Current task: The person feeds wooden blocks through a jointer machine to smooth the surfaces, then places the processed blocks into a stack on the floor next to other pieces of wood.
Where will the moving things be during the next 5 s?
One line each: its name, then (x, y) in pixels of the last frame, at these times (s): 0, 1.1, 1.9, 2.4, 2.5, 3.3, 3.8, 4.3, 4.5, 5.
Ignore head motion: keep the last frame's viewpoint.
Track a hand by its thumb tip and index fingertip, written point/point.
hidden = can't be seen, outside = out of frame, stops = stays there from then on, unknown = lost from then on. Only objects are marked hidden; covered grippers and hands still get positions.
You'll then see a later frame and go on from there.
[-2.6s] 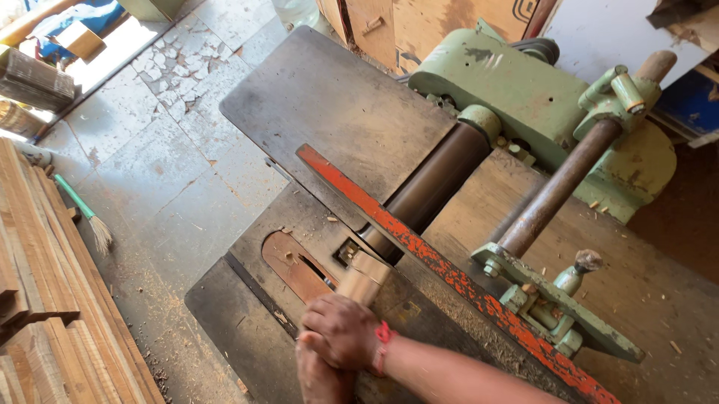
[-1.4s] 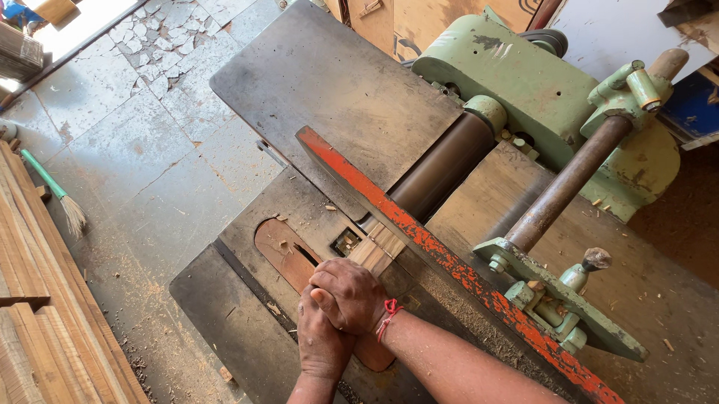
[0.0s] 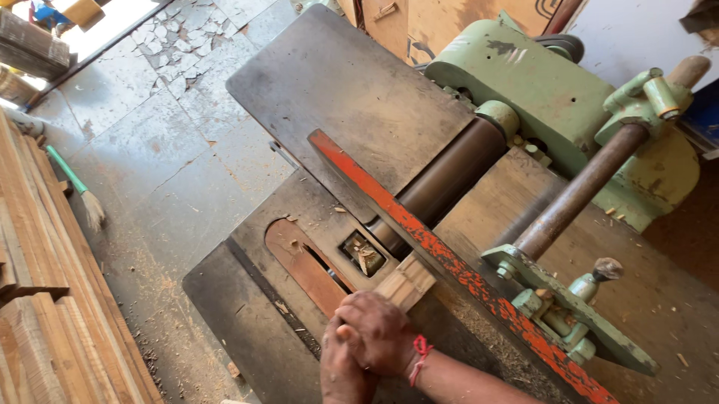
wooden block with grooved end: (399, 291) (356, 238) (320, 366) (378, 350) (383, 340) (397, 273) (382, 248) (371, 242) (361, 242) (373, 288)
left hand: (375, 338)/(360, 313) (339, 284)/(325, 262) (346, 397)/(294, 362) (360, 382)/(349, 357) (368, 377)/(356, 352) (383, 316)/(370, 294) (370, 297)/(352, 277) (361, 287)/(342, 269) (353, 285)/(330, 267) (355, 335)/(344, 318)
right hand: (336, 327)/(339, 313) (298, 265)/(304, 260) outside outside/(331, 399) (330, 389)/(334, 378) (343, 292)/(346, 290) (328, 271)/(331, 272) (316, 264)/(322, 265) (306, 268)/(315, 269) (311, 336)/(320, 324)

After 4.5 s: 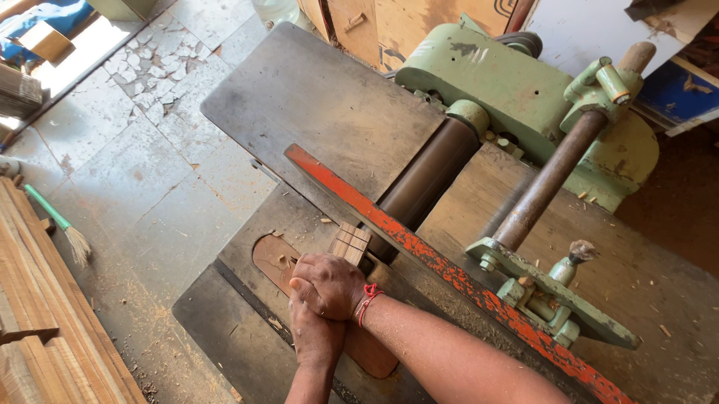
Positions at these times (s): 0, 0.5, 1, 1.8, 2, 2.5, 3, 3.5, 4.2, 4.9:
wooden block with grooved end: (345, 251) (359, 296) (395, 285) (374, 261) (370, 255) (360, 243) (352, 236) (330, 261) (382, 330) (374, 293)
left hand: (340, 294)/(317, 278) (344, 344)/(333, 328) (383, 343)/(355, 315) (347, 312)/(342, 292) (343, 307)/(337, 289) (333, 295)/(329, 284) (325, 287)/(320, 274) (311, 325)/(299, 312) (360, 375)/(342, 356) (359, 339)/(344, 324)
right hand: (291, 282)/(301, 282) (299, 350)/(308, 337) (333, 318)/(345, 317) (314, 288)/(326, 288) (309, 280)/(321, 283) (299, 266)/(312, 269) (292, 258)/(302, 260) (273, 299)/(287, 297) outside/(329, 380) (314, 331)/(323, 326)

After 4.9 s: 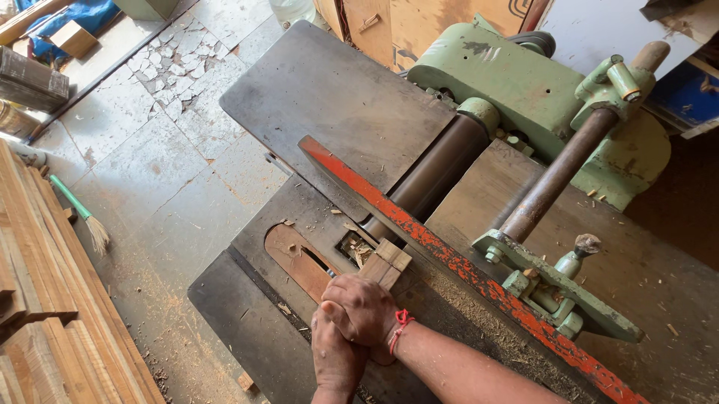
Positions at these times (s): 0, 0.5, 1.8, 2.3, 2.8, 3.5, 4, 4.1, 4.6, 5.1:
wooden block with grooved end: (379, 273) (369, 251) (339, 248) (374, 286) (401, 266) (370, 237) (356, 229) (355, 227) (341, 237) (310, 394)
left hand: (364, 318)/(350, 303) (357, 298)/(342, 285) (331, 296)/(314, 286) (361, 335)/(348, 320) (382, 324)/(360, 298) (345, 288)/(338, 276) (331, 279)/(324, 266) (328, 278)/(324, 265) (317, 296)/(301, 269) outside/(257, 400)
right hand: (321, 304)/(329, 303) (312, 284)/(321, 286) (288, 286)/(295, 286) (316, 332)/(324, 324) (338, 300)/(351, 297) (307, 264)/(321, 266) (294, 254)/(308, 256) (292, 253)/(306, 255) (286, 266)/(297, 266) outside

